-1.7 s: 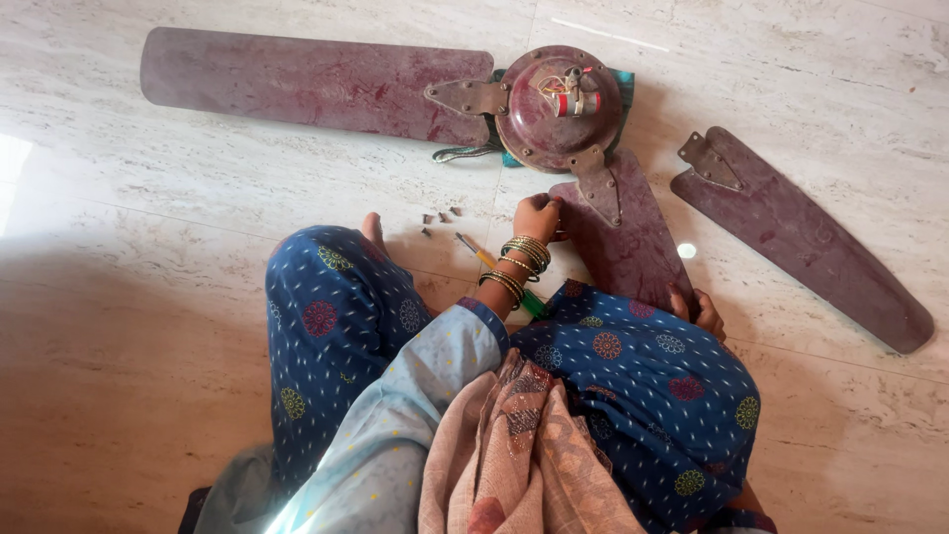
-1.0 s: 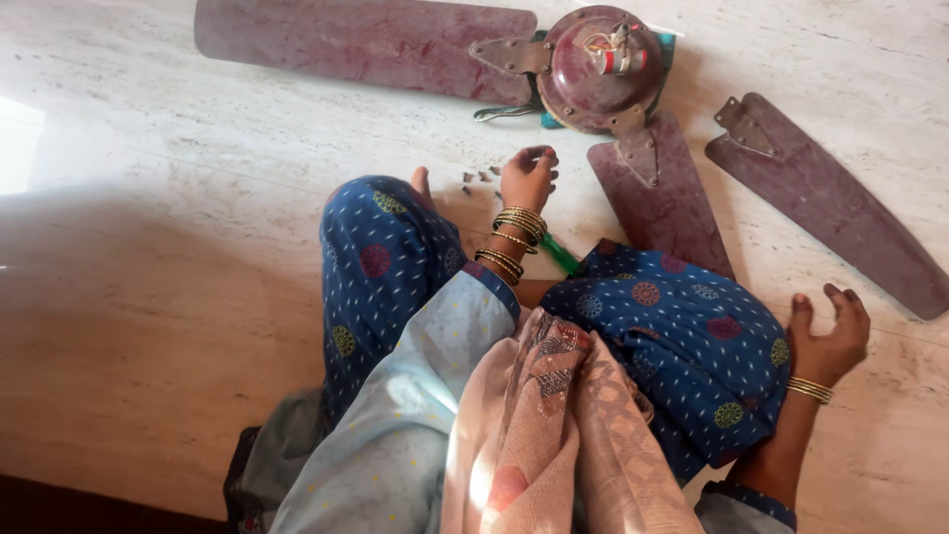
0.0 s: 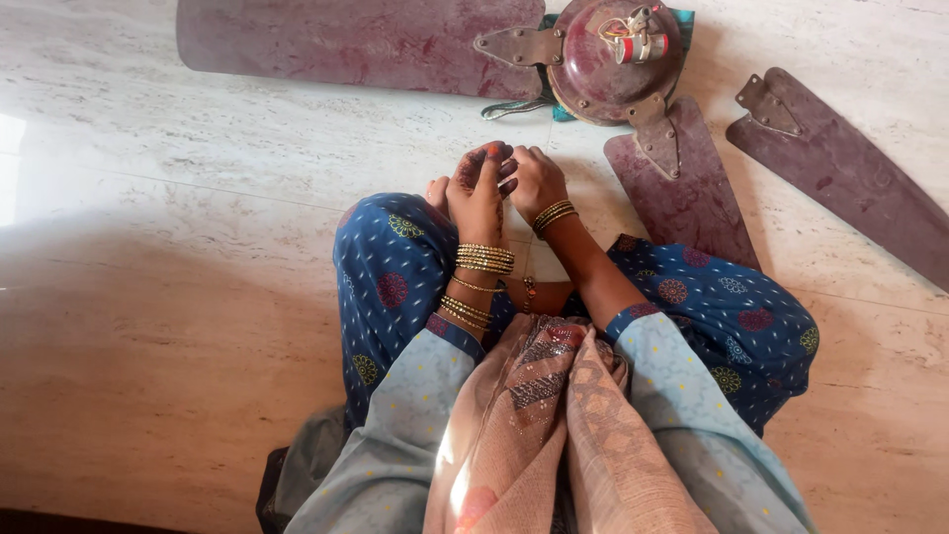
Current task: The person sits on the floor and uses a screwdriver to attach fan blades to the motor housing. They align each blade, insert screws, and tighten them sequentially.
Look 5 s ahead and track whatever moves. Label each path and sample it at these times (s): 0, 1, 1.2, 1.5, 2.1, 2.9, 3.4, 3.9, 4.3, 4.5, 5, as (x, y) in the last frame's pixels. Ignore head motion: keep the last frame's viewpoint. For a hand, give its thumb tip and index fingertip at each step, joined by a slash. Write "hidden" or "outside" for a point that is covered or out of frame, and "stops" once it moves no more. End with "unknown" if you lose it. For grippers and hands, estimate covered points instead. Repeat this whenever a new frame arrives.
left hand: (491, 155)/(495, 148) (618, 156)/(615, 153) (621, 153)/(612, 155) (627, 152)/(620, 154) (628, 151)/(626, 157) (625, 155)/(621, 152) (625, 156)/(620, 154) (623, 158)/(616, 154) (626, 157)/(613, 151) (628, 157)/(621, 155) (627, 157)/(622, 156)
right hand: (515, 172)/(515, 165) (655, 110)/(658, 96) (655, 109)/(657, 96) (653, 113)/(652, 103) (648, 113)/(646, 101) (642, 113)/(648, 105) (642, 115)/(647, 109) (633, 115)/(647, 107) (640, 117)/(653, 107) (648, 113)/(651, 105) (643, 119)/(657, 108)

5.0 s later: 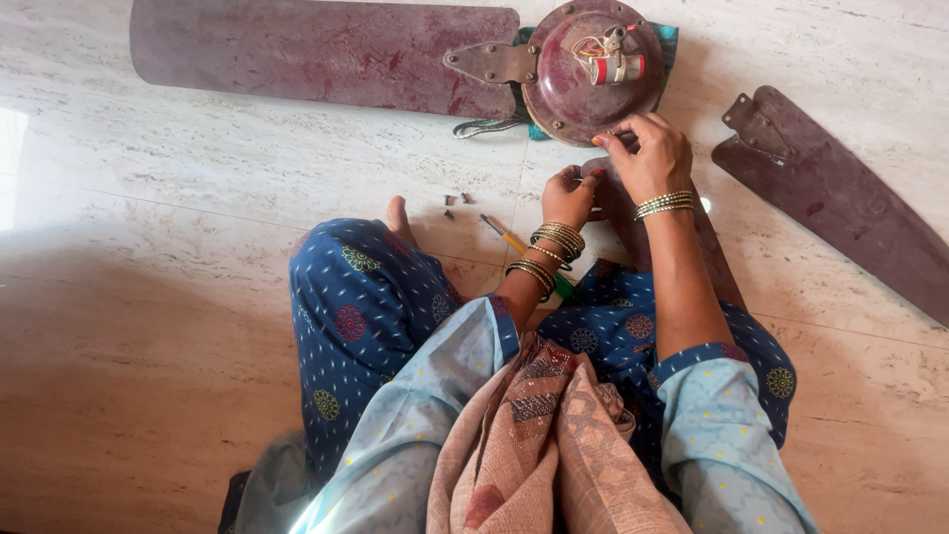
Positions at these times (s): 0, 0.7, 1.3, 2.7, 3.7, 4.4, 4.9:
green-handled screwdriver: (526, 254) (526, 254) (526, 254) hidden (706, 152) (691, 152) (685, 149)
left hand: (596, 175)/(592, 173) (596, 175)/(588, 171) (591, 178)/(590, 180) (514, 162)/(516, 157) (592, 213)/(584, 191) (632, 222)/(599, 188) (633, 224)/(598, 190)
right hand: (605, 141)/(620, 130) (605, 139)/(615, 126) (608, 135)/(612, 127) (530, 284)/(532, 244) (716, 167)/(743, 163) (697, 160)/(731, 145) (691, 152)/(725, 139)

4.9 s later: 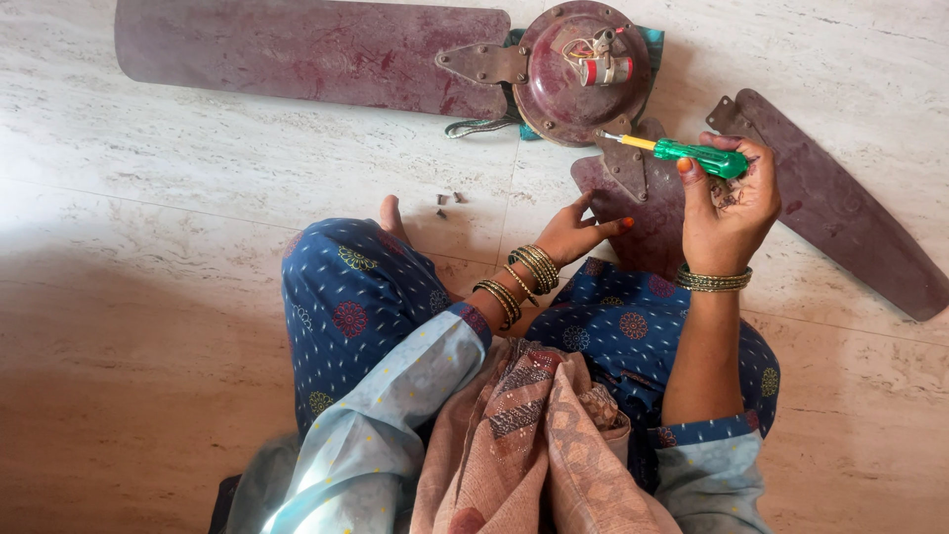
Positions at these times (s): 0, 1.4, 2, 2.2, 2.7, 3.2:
green-handled screwdriver: (678, 151) (674, 136) (669, 136) (670, 136) (673, 136) (671, 128)
right hand: (685, 156)/(718, 143) (682, 131)/(726, 100) (680, 132)/(720, 102) (680, 132)/(720, 100) (688, 131)/(725, 102) (698, 129)/(733, 87)

